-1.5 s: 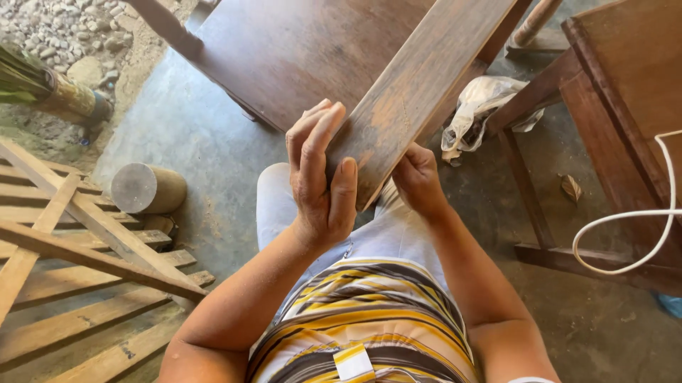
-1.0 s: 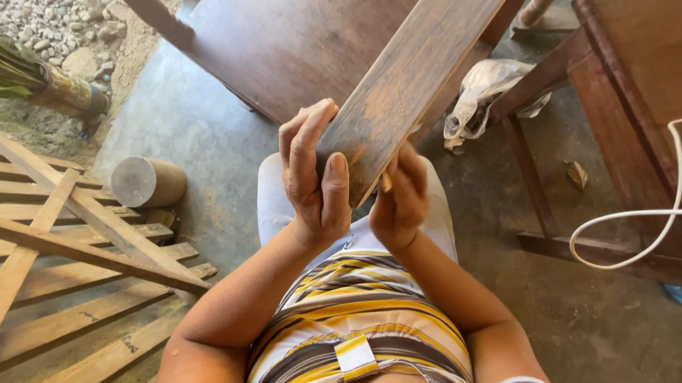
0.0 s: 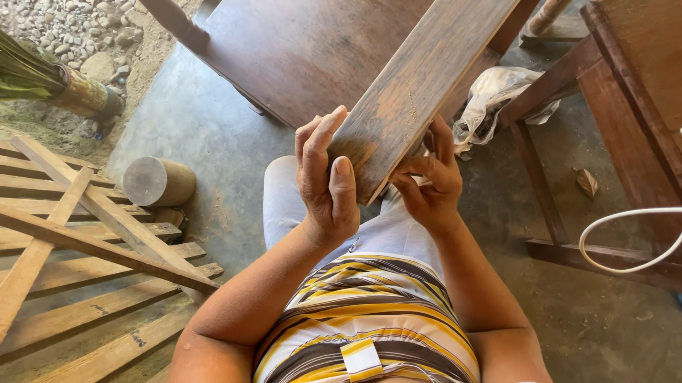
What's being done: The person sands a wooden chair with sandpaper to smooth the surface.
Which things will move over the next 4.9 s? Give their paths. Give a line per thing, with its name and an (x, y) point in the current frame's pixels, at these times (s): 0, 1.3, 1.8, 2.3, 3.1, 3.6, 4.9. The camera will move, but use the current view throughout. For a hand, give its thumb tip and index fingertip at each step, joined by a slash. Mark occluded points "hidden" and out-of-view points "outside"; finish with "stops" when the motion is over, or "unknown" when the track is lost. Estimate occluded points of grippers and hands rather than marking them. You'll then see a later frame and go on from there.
folded piece of sandpaper: (403, 177) (418, 177) (430, 168) (433, 162) (429, 171) (424, 177) (423, 180)
left hand: (341, 163)/(342, 110) (346, 156)/(357, 124) (373, 138)/(381, 107) (368, 141)/(378, 118) (369, 142)/(379, 122) (367, 143)/(376, 123) (367, 147)/(376, 125)
right hand: (390, 177)/(395, 168) (382, 165)/(418, 176) (395, 164)/(427, 166) (400, 163)/(432, 161) (395, 167)/(424, 163) (391, 166)/(408, 168) (394, 172)/(407, 175)

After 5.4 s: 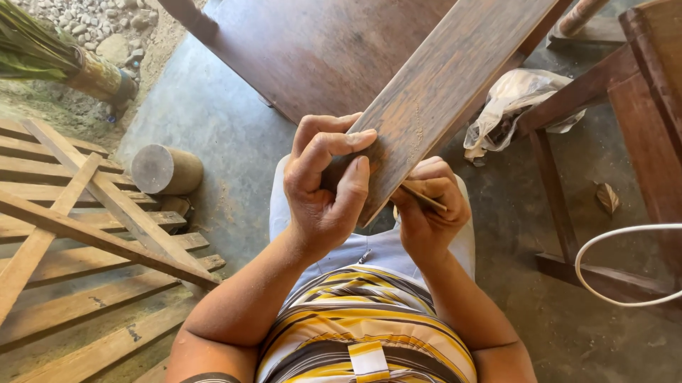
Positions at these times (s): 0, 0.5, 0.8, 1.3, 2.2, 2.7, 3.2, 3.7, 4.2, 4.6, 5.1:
folded piece of sandpaper: (424, 198) (428, 191) (427, 184) (425, 187) (428, 173) (432, 148) (412, 182) (438, 159) (387, 141) (349, 127) (359, 125)
left hand: (359, 164)/(370, 144) (361, 165)/(371, 143) (362, 165)/(368, 142) (359, 164)/(365, 146) (363, 159)/(368, 142) (362, 162)/(364, 140) (360, 107)/(384, 91) (385, 109)/(392, 118) (369, 129)/(386, 135) (355, 134)/(372, 131) (360, 142)/(375, 128)
right hand: (389, 185)/(403, 191) (390, 183)/(406, 190) (386, 179)/(404, 183) (382, 182)/(403, 185) (391, 173)/(413, 173) (401, 154)/(415, 148) (417, 133)/(410, 161) (420, 164)/(448, 147) (378, 6)/outside outside/(396, 9) outside/(398, 12)

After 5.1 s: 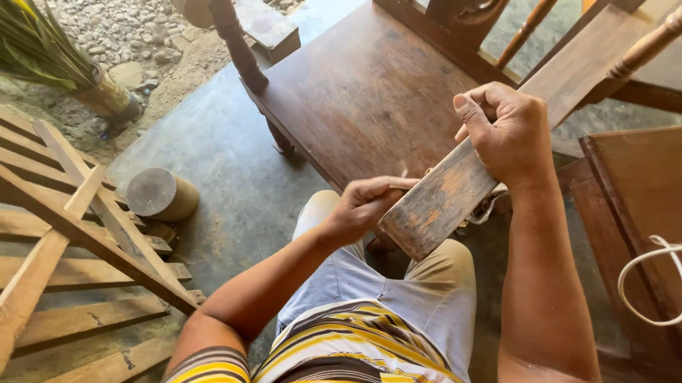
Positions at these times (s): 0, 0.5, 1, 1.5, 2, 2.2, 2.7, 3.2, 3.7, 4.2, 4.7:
folded piece of sandpaper: (403, 184) (390, 207) (409, 184) (408, 181) (399, 179) (412, 199) (439, 242) (461, 221) (409, 174) (405, 182) (424, 170)
left hand: (401, 198)/(416, 189) (391, 218)/(407, 204) (392, 206)/(409, 197) (391, 218)/(404, 206) (395, 184)/(413, 186) (409, 174)/(418, 184) (414, 192)/(423, 195) (424, 183)/(434, 189) (411, 186)/(408, 191) (402, 186)/(417, 191) (399, 221)/(417, 195)
right hand: (454, 101)/(457, 113) (463, 101)/(463, 108) (464, 98)/(467, 106) (461, 98)/(463, 105) (464, 95)/(464, 103) (464, 97)/(463, 107) (471, 94)/(473, 109) (470, 97)/(468, 107) (469, 97)/(470, 109) (471, 94)/(475, 106) (476, 93)/(476, 109)

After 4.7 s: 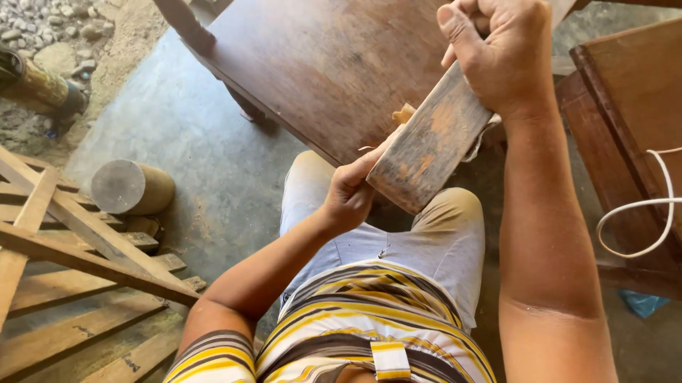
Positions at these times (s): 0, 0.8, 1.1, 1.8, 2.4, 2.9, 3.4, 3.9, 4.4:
folded piece of sandpaper: (401, 117) (368, 154) (371, 134) (423, 187) (433, 177) (436, 172) (433, 166) (442, 158) (423, 177)
left hand: (382, 178)/(397, 146) (397, 198)/(403, 185) (392, 195)/(399, 178) (384, 165)/(378, 152) (381, 160)/(365, 163) (387, 165)/(364, 171) (386, 161)/(367, 169) (391, 169)/(371, 176) (397, 182)/(378, 189)
right hand: (448, 13)/(450, 32) (454, 4)/outside unknown

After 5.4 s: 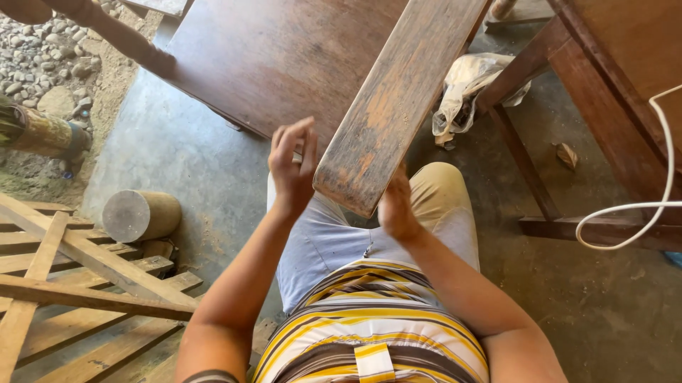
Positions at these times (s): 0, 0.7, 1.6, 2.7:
left hand: (318, 134)/(315, 124) (338, 132)/(328, 109) stops
right hand: (399, 164)/(391, 139) (367, 199)/(368, 171) (371, 195)/(365, 165) (369, 208)/(379, 162)

